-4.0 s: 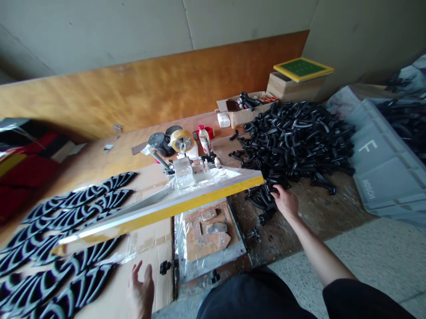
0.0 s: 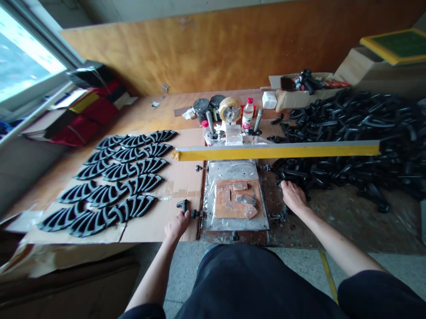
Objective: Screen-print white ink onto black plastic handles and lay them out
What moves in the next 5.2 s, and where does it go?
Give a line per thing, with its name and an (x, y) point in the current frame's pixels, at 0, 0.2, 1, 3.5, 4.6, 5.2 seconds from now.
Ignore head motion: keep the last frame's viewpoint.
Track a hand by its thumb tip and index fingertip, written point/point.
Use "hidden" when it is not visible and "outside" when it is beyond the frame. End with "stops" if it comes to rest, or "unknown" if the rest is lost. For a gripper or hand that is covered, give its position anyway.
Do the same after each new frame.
hinged aluminium printing screen with yellow edge: (256, 149) (256, 149) (250, 195) (256, 147) (255, 191) (247, 192)
ink-covered squeegee block: (234, 135) (234, 135) (234, 135) (234, 135) (234, 135) (236, 192)
black plastic handle: (281, 178) (249, 185) hidden (176, 209) (175, 214) (175, 214)
right hand: (283, 190)/(281, 186) (255, 189)/(250, 185) (272, 169)/(271, 164) (290, 194)/(282, 190) (282, 168)/(277, 170) (241, 192)/(237, 194)

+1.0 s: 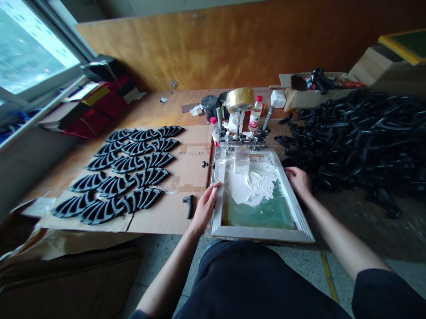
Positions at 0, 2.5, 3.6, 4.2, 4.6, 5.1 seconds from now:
hinged aluminium printing screen with yellow edge: (255, 193) (264, 146) (261, 190) (252, 191) (252, 191) (259, 187)
ink-covered squeegee block: (242, 161) (242, 161) (242, 161) (241, 190) (241, 195) (244, 130)
left hand: (216, 189)/(220, 184) (189, 208)/(186, 211) (214, 184)/(220, 179) (223, 193)/(221, 187) (223, 193)/(220, 187) (210, 174)/(220, 177)
right hand: (280, 168)/(278, 164) (296, 195)/(288, 190) (289, 168)/(284, 170) (248, 189)/(243, 192) (252, 195)/(241, 196) (268, 144)/(267, 135)

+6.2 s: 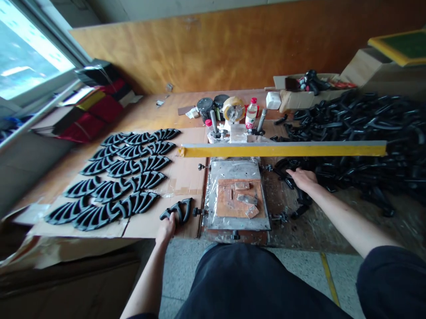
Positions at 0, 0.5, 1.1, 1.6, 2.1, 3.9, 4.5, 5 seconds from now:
hinged aluminium printing screen with yellow edge: (261, 148) (261, 148) (251, 195) (248, 192) (249, 193) (262, 147) (265, 144) (251, 194)
ink-covered squeegee block: (238, 133) (238, 133) (238, 133) (239, 199) (241, 201) (238, 132) stops
black plastic handle: hidden (235, 193) hidden hidden hidden hidden (161, 221) (161, 221)
left hand: (176, 211)/(177, 223) (191, 171)/(195, 174) (214, 195)/(215, 188) (218, 200)/(216, 192) (218, 199)/(216, 194) unknown

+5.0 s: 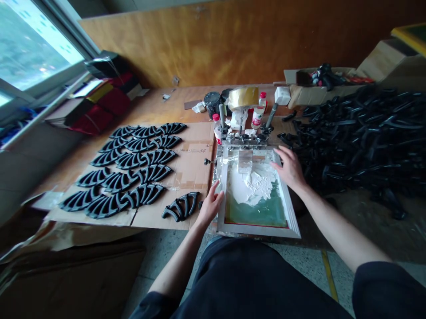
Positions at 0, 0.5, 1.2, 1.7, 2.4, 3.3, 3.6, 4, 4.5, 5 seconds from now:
hinged aluminium printing screen with yellow edge: (256, 191) (254, 189) (257, 191) (281, 144) (264, 134) stops
ink-covered squeegee block: (245, 162) (248, 200) (243, 130) stops
black plastic handle: (186, 204) (186, 204) (186, 204) (186, 204) (186, 204) (176, 212) (175, 213) (176, 213) (175, 211) (172, 218)
black plastic handle: (179, 207) (179, 207) (179, 207) (179, 207) (166, 214) (162, 216) (161, 216) (162, 217) (161, 215) (159, 221)
black plastic handle: (170, 213) (170, 213) (170, 213) (170, 213) (154, 221) (153, 221) (151, 221) (153, 224) (154, 222) (151, 227)
black plastic handle: hidden hidden hidden (245, 187) (189, 199) (188, 199) (189, 193) stops
left hand: (222, 192)/(219, 183) (224, 194)/(221, 186) (222, 189)/(220, 180) (207, 147)/(218, 145) (169, 216)/(176, 223) (172, 213)/(173, 225) (167, 214)/(170, 226) (167, 220)/(171, 229) (176, 213)/(172, 225) (173, 223)/(167, 233)
right hand: (273, 161)/(274, 151) (259, 197)/(248, 200) (249, 157)/(246, 142) (253, 187)/(257, 185) (190, 204)/(191, 203) (188, 201)/(193, 198) (188, 197)/(195, 194) (189, 197)/(196, 195) (186, 198)/(196, 196) (190, 195)/(193, 193)

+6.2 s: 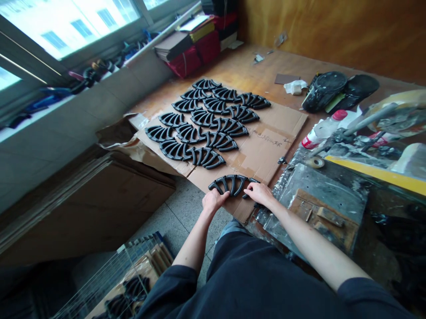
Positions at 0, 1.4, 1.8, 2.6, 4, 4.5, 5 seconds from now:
hinged aluminium printing screen with yellow edge: (393, 171) (393, 171) (393, 171) (393, 171) (349, 240) (330, 227) (339, 234)
ink-covered squeegee block: (411, 161) (411, 161) (411, 161) (411, 161) (411, 161) (367, 242) (390, 281)
black plastic handle: (234, 183) (276, 120) (284, 115) hidden hidden hidden hidden
black plastic handle: (225, 183) (272, 114) (281, 109) hidden hidden hidden hidden
black plastic handle: (242, 183) (284, 120) (292, 114) hidden hidden hidden hidden
left hand: (229, 191)/(219, 195) (277, 130)/(275, 125) (284, 122)/(285, 114) unknown
right hand: (245, 190)/(248, 191) (241, 196)/(244, 178) (241, 184)/(247, 179) (421, 288)/(406, 274) (420, 249)/(397, 232) (345, 231)/(333, 226) (343, 245)/(327, 235)

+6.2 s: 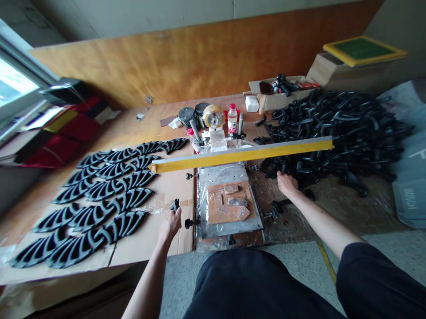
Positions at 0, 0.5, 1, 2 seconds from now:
hinged aluminium printing screen with yellow edge: (233, 155) (233, 155) (237, 198) (236, 196)
ink-covered squeegee block: (218, 141) (218, 141) (218, 141) (216, 207)
black plastic handle: (175, 206) (174, 221) stops
black plastic handle: (281, 171) (227, 195) hidden hidden
left hand: (185, 210)/(186, 217) (182, 174)/(189, 178) (204, 202)/(204, 194) (209, 205)/(206, 197)
right hand: (278, 182)/(276, 178) (239, 193)/(229, 190) unknown

